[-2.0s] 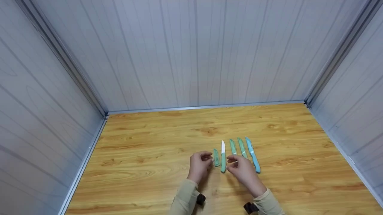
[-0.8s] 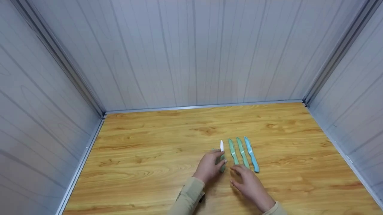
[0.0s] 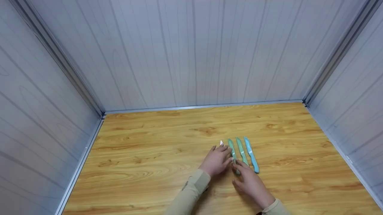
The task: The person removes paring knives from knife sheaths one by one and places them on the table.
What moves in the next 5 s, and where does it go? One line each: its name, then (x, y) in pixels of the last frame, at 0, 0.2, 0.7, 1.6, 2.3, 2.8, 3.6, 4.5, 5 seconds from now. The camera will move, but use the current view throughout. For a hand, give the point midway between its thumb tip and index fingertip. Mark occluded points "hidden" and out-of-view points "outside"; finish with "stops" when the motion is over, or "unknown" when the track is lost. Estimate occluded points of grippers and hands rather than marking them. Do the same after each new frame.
right hand: (230, 171) (230, 171) (230, 170) (231, 167) (230, 166) (231, 165) (233, 162) (234, 162) (233, 159)

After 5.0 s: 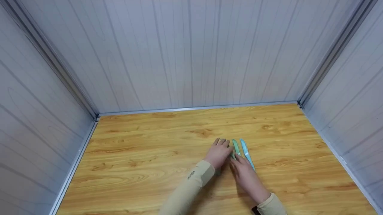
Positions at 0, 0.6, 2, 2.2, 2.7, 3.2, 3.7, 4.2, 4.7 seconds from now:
green-handled paring knife with white blade: (232, 156) (231, 158) (225, 166) (224, 167) (221, 169) (220, 170) (219, 173) stops
green knife sheath: hidden (227, 154) hidden hidden (214, 166) (214, 170) (214, 174) (213, 178) (213, 178)
left hand: (227, 150) (225, 153) (218, 164) (218, 164) (217, 168) (217, 170) (217, 173) stops
right hand: (229, 161) (228, 166) (228, 174) (227, 175) (223, 177) (221, 177) (218, 177) (220, 175) (220, 174)

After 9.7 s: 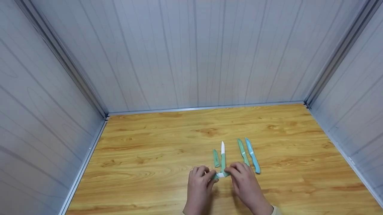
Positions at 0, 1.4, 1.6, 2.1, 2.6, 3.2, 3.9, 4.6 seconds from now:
green-handled paring knife with white blade: (226, 174) (228, 173) (228, 173) (228, 173) (228, 173) (230, 172) (231, 172) (236, 170)
right hand: (225, 172) (227, 171) (227, 171) (227, 170) (228, 170) (230, 170) (231, 170) (235, 169)

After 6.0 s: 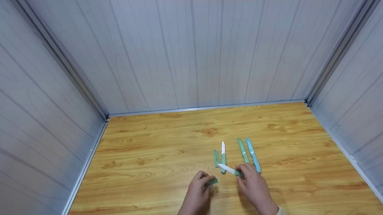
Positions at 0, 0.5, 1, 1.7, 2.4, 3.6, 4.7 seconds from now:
green-handled paring knife with white blade: (236, 173) (234, 173) (234, 173) (231, 175) (227, 176) (219, 176) (213, 169)
green knife sheath: (211, 182) (212, 187) (212, 185) (214, 182) (214, 181) (207, 179) (203, 168)
left hand: (212, 180) (214, 186) (215, 185) (213, 179) (212, 178) (205, 175) (200, 165)
right hand: (234, 173) (230, 172) (229, 173) (227, 173) (222, 175) (216, 175) (211, 168)

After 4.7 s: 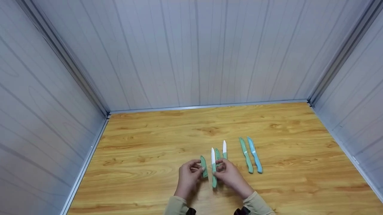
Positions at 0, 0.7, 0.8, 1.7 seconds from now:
green-handled paring knife with white blade: (214, 168) (211, 161) (211, 160) (209, 157)
green knife sheath: (204, 167) (202, 160) (202, 160) (201, 157)
left hand: (201, 164) (200, 158) stops
right hand: (212, 167) (209, 161) (209, 161) (207, 157)

